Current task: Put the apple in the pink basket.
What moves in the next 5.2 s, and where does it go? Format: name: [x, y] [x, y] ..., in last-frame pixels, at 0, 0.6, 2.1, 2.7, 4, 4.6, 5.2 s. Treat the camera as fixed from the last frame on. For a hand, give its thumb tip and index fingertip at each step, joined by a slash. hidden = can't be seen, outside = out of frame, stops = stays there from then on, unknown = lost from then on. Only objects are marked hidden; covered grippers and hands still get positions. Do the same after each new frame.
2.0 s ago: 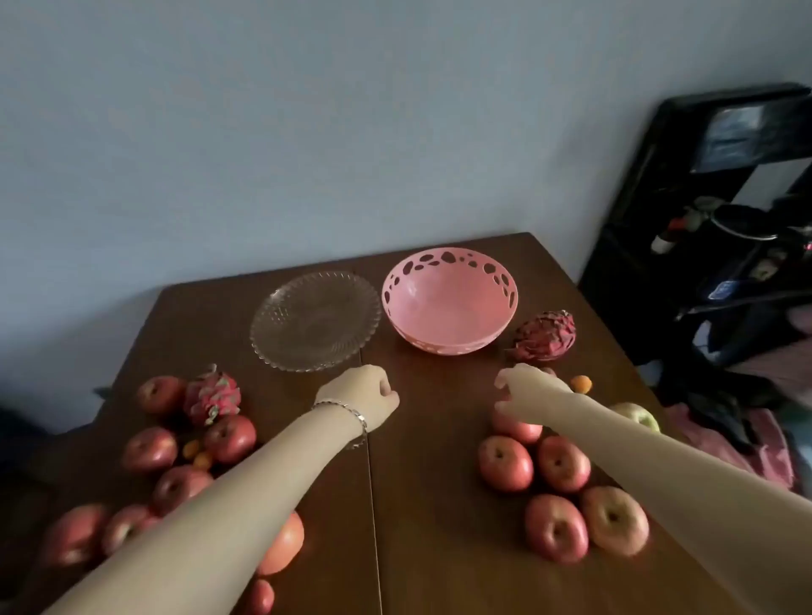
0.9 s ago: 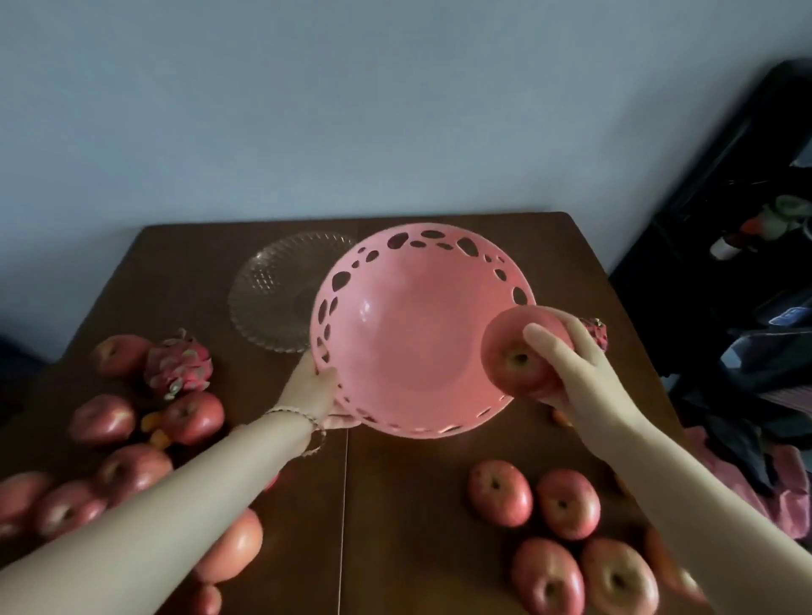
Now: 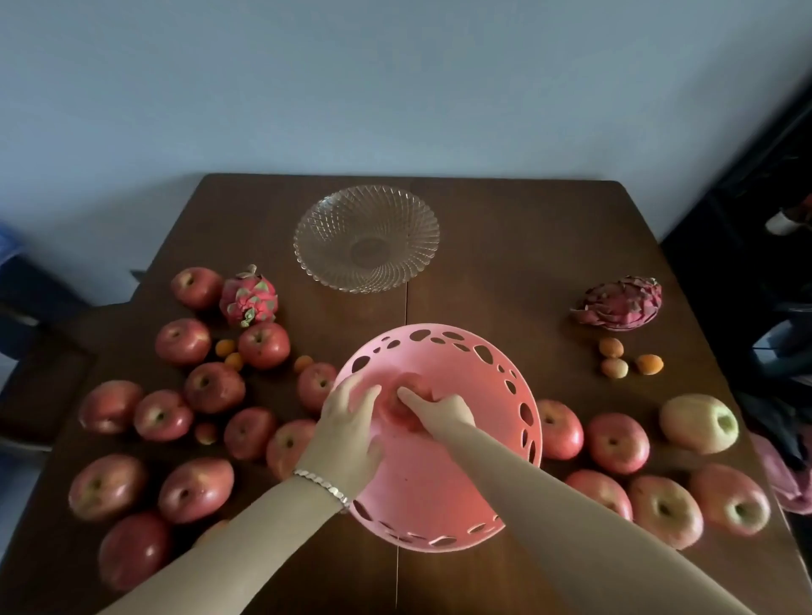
red apple: [618, 443] [618, 443] hidden [530, 458] [402, 458] [404, 461] [397, 466]
red apple: [598, 498] [598, 498] [598, 498] [598, 498] [454, 462] [464, 465] [464, 465]
red-yellow apple: [664, 511] [664, 511] [664, 511] [664, 511] [664, 511] [658, 510] [460, 477]
left hand: [375, 429]/[378, 377] [418, 422]/[409, 368] [424, 414]/[413, 358] [549, 506]/[556, 403] [416, 492]/[397, 434] [424, 478]/[416, 424] [396, 459]/[414, 443]
right hand: [397, 390]/[416, 413] [542, 440]/[540, 381] [574, 428]/[591, 386] [538, 408]/[519, 429] [443, 501]/[456, 437] [623, 520]/[622, 460] [426, 511]/[436, 433]

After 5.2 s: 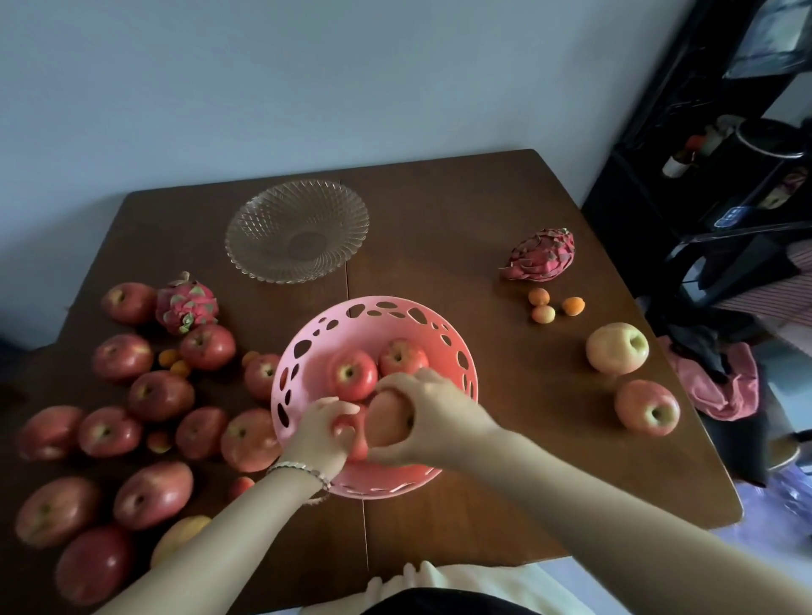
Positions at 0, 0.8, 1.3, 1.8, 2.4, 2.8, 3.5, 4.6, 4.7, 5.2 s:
red-yellow apple: [392, 420] [383, 469] [385, 466] [377, 463] stops
pink-green apple: [647, 407] [642, 398] [546, 380] [424, 421] [437, 423] [434, 421] [436, 431] stops
yellow-green apple: [617, 347] [617, 347] [617, 347] [617, 347] [616, 345] [505, 317] [444, 375] stops
large orange-red apple: [251, 439] [251, 439] [251, 439] [251, 439] [251, 439] [251, 439] [251, 439] [240, 432] [220, 410] [391, 314]
large red apple: [154, 495] [154, 495] [154, 495] [154, 495] [154, 495] [154, 495] [154, 495] [148, 489] [141, 478] [230, 375]
left hand: [345, 426]/[363, 410] [424, 437]/[418, 421] [420, 437]/[404, 420] [417, 427]/[407, 402] [446, 418]/[438, 392] [444, 419]/[436, 387] [448, 424]/[427, 396] [177, 505]/[162, 448] [172, 494]/[159, 433] [266, 399]/[234, 345]
right hand: [365, 456]/[371, 390] [602, 412]/[610, 381] [517, 402]/[523, 350] [422, 469]/[411, 375] [582, 357]/[588, 327] [484, 349]/[487, 286] [461, 409]/[420, 344] [220, 466]/[231, 403] [191, 450]/[208, 377] [360, 336]/[383, 290]

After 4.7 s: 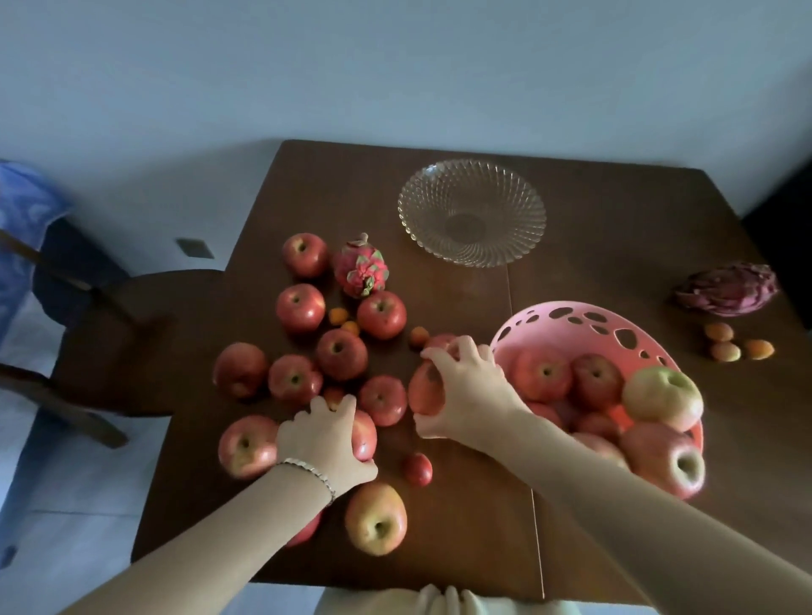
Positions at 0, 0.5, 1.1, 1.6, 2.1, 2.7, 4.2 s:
large orange-red apple: [435, 387] [618, 324] [621, 338] [614, 340] [617, 337] [628, 339] [628, 339]
large red apple: [348, 436] [507, 362] [573, 328] [574, 323] [568, 327] stops
red apple: [443, 353] [443, 353] [443, 353] [443, 353] [443, 353] [450, 357] [517, 359]
red apple: [382, 399] [382, 399] [382, 399] [382, 399] [382, 399] [386, 400] [493, 400]
left hand: [372, 459]/[351, 393] [532, 392]/[497, 329] [578, 356]/[569, 301] [580, 337]/[561, 294] [583, 323]/[547, 314] [397, 393]/[384, 361] [529, 431]/[499, 363]
right hand: [413, 422]/[420, 350] [587, 342]/[609, 298] [601, 356]/[608, 306] [584, 357]/[595, 304] [561, 349]/[573, 290] [437, 379]/[439, 327] [527, 392]/[514, 330]

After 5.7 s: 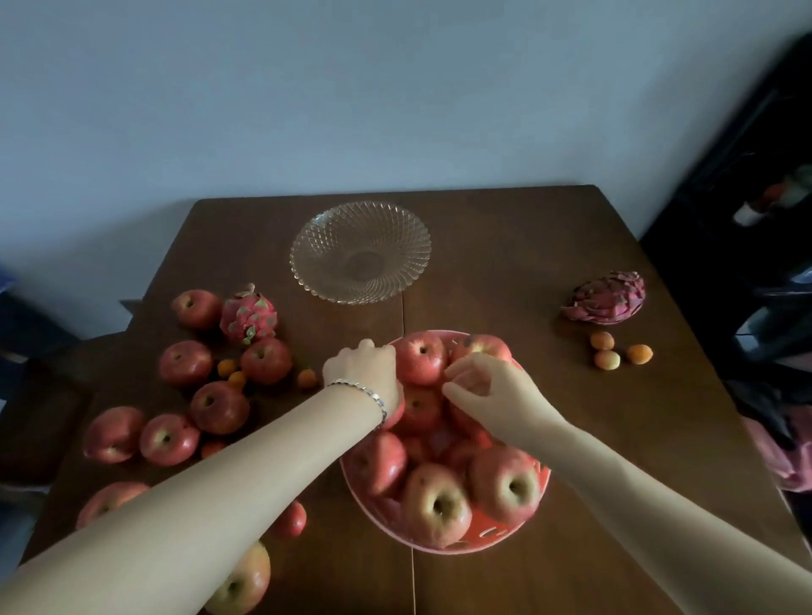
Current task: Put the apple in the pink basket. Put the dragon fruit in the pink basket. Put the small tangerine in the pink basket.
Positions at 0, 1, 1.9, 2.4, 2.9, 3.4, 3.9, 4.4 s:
dark pink dragon fruit: [606, 298] [595, 271] [441, 411] [457, 417] [443, 403] stops
small tangerine: [601, 340] [601, 340] [601, 340] [601, 340] [601, 340] [608, 338] [594, 333] [405, 368]
small pale reddish tangerine: [606, 360] [606, 360] [606, 360] [606, 360] [606, 360] [643, 340] [632, 321] [448, 360]
left hand: [392, 372]/[390, 353] [461, 312]/[463, 308] [393, 370]/[408, 347] [468, 432]/[453, 382] [615, 333]/[600, 330] [603, 341]/[615, 335] [605, 331]/[598, 319] [419, 371]/[412, 358]
right hand: [440, 386]/[444, 378] [599, 306]/[591, 248] [438, 454]/[446, 371] [541, 387]/[531, 365] [613, 366]/[629, 340] [630, 345]/[632, 337] [617, 315]/[619, 336] [437, 368]/[432, 342]

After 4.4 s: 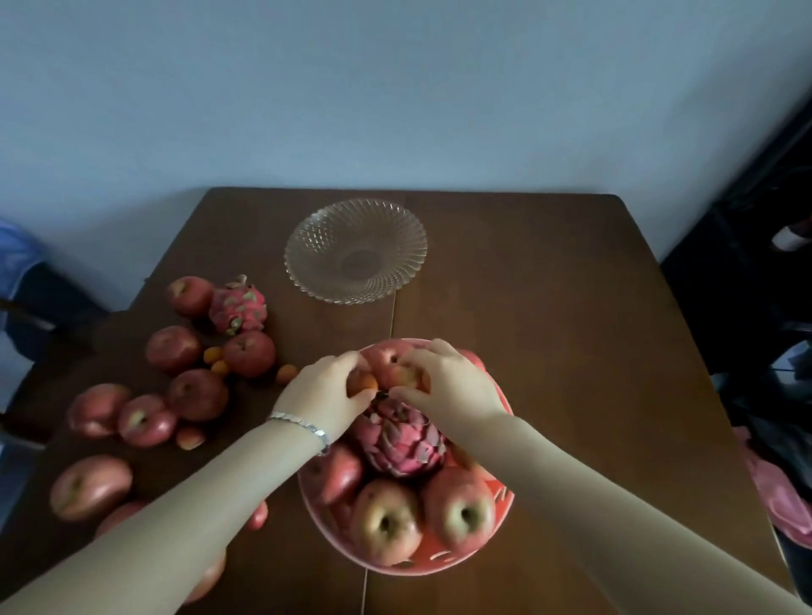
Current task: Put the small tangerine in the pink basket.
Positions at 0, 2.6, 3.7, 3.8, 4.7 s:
small red plum: [256, 514] [270, 421] [469, 444] [468, 447] hidden
small red-yellow plum: [189, 437] hidden [425, 482] [423, 485] hidden
left hand: [374, 386]/[371, 372] [186, 458]/[204, 438] [414, 497]/[420, 469] [411, 496]/[413, 469] [199, 374]/[207, 367]
right hand: [390, 386]/[392, 357] [231, 428]/[236, 398] [435, 441]/[442, 430] [432, 445]/[440, 428] [267, 380]/[282, 355]

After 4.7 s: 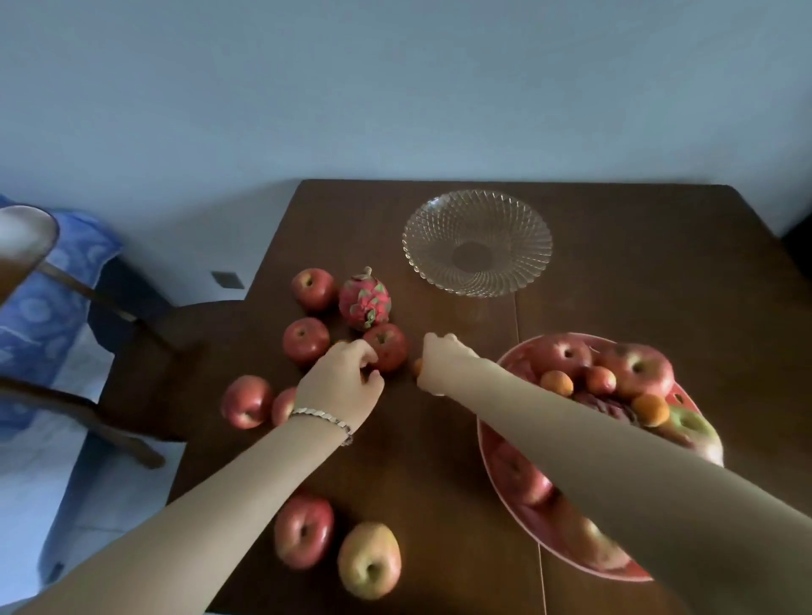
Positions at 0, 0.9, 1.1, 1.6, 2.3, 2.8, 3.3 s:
small tangerine: [419, 368] [443, 365] [444, 362] [437, 373] [544, 354] [615, 388] [623, 384]
small tangerine: hidden hidden hidden hidden [456, 341] [591, 412] [591, 382]
left hand: [375, 366]/[379, 358] [361, 369]/[353, 347] [350, 353]/[353, 338] [370, 374]/[350, 338] [476, 347]/[465, 347] [603, 416]/[595, 411] [601, 382]/[608, 371]
right hand: [425, 373]/[430, 348] [421, 363]/[429, 348] [422, 361]/[429, 346] [417, 370]/[424, 355] [528, 371]/[534, 333] [633, 406]/[622, 370] [651, 401]/[657, 370]

